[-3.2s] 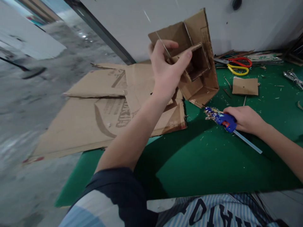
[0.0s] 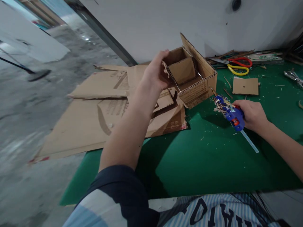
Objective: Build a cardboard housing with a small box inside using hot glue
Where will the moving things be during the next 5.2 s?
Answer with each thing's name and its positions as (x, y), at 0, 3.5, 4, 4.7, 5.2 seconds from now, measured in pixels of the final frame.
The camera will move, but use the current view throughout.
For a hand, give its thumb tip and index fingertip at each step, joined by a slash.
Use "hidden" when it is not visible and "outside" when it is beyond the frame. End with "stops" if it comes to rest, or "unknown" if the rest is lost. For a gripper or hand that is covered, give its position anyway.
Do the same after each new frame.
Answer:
cardboard housing with small inner box: (190, 74) (219, 91) (219, 91) (219, 91) (227, 93)
blue hot glue gun: (233, 115) (249, 121) (246, 123) (239, 129) (238, 132)
right hand: (233, 111)/(230, 106) (246, 117)/(240, 111) (244, 118)/(238, 112) (243, 121)/(239, 118) (245, 124)/(241, 120)

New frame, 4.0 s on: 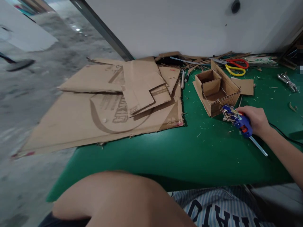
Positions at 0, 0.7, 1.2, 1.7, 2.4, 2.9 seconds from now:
cardboard housing with small inner box: (216, 90) (216, 90) (223, 93) (222, 91) stops
blue hot glue gun: (240, 122) (234, 128) (232, 131) (228, 126) (229, 125) (226, 126)
right hand: (239, 117)/(233, 111) (237, 120)/(234, 117) (239, 122)/(236, 119) (237, 122)/(232, 118) (236, 121)/(234, 118) (233, 122)/(231, 117)

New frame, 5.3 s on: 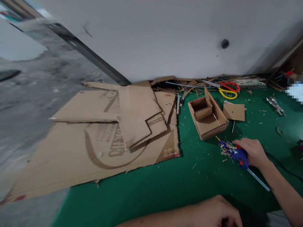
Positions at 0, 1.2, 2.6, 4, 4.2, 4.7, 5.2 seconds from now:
cardboard housing with small inner box: (207, 117) (207, 117) (211, 112) (212, 91) (223, 95) (217, 102) (214, 116)
blue hot glue gun: (238, 155) (240, 157) (241, 114) (241, 118) (241, 118) (241, 121) (242, 121)
left hand: outside (203, 111)/(202, 112) (216, 130)/(211, 133) (210, 127)/(211, 129) (216, 133)/(217, 134) (210, 129)/(211, 130) (188, 130)/(188, 129)
right hand: (235, 150)/(233, 142) (240, 148)/(236, 143) (246, 121)/(245, 108) (232, 130)/(232, 118) (231, 131)/(232, 117) (241, 127)/(238, 117) (241, 126)/(242, 113)

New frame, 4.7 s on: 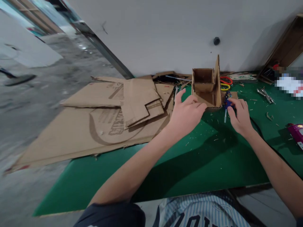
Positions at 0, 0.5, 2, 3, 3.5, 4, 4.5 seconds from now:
cardboard housing with small inner box: (207, 86) (204, 98) (201, 107) (199, 102) stops
blue hot glue gun: (229, 103) (230, 103) (232, 105) (246, 101) (250, 104) stops
small cardboard panel with hole: (234, 95) (234, 95) (234, 95) (234, 95) (226, 96) (230, 98) (219, 116)
left hand: (200, 107)/(202, 110) (179, 104)/(179, 107) (209, 125)/(205, 119) (191, 119)/(197, 107) (196, 123)/(198, 107) (198, 117)/(198, 120) (195, 119)/(201, 119)
right hand: (229, 107)/(227, 100) (228, 107)/(229, 96) (238, 108)/(237, 105) (245, 103)/(250, 96) (229, 102)/(236, 91) (230, 107)/(233, 98) (221, 123)/(223, 115)

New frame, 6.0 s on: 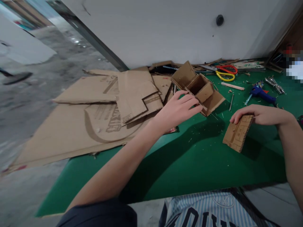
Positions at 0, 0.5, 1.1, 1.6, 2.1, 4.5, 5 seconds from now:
cardboard housing with small inner box: (198, 89) (196, 83) (195, 92) (193, 97) (192, 97) (194, 98) (199, 99)
small cardboard panel with hole: (238, 132) (241, 121) (235, 121) (236, 116) (236, 112) (243, 123) (243, 123)
left hand: (192, 106)/(200, 110) (193, 108)/(200, 112) (205, 117)/(208, 116) (205, 118)/(208, 117) (204, 117)/(207, 107) (207, 121)/(205, 116) (200, 111)/(215, 77)
right hand: (251, 125)/(234, 125) (248, 119)/(232, 109) (232, 104)/(227, 103) (234, 107)/(231, 100) (237, 105)/(233, 98) unknown

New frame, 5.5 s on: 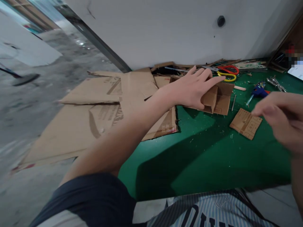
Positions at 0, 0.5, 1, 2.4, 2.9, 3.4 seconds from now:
small cardboard panel with hole: (246, 124) (246, 124) (246, 124) (246, 124) (244, 127) (253, 130)
left hand: (207, 108)/(224, 80) (208, 109)/(222, 99) (203, 118)/(213, 108) (190, 104)/(201, 100) (188, 104)/(199, 100) (193, 107)/(202, 101)
right hand: (257, 100)/(253, 113) (229, 109)/(236, 83) (224, 117)/(224, 92) (243, 99)/(237, 92) (242, 121)/(240, 108) (251, 121)/(247, 115)

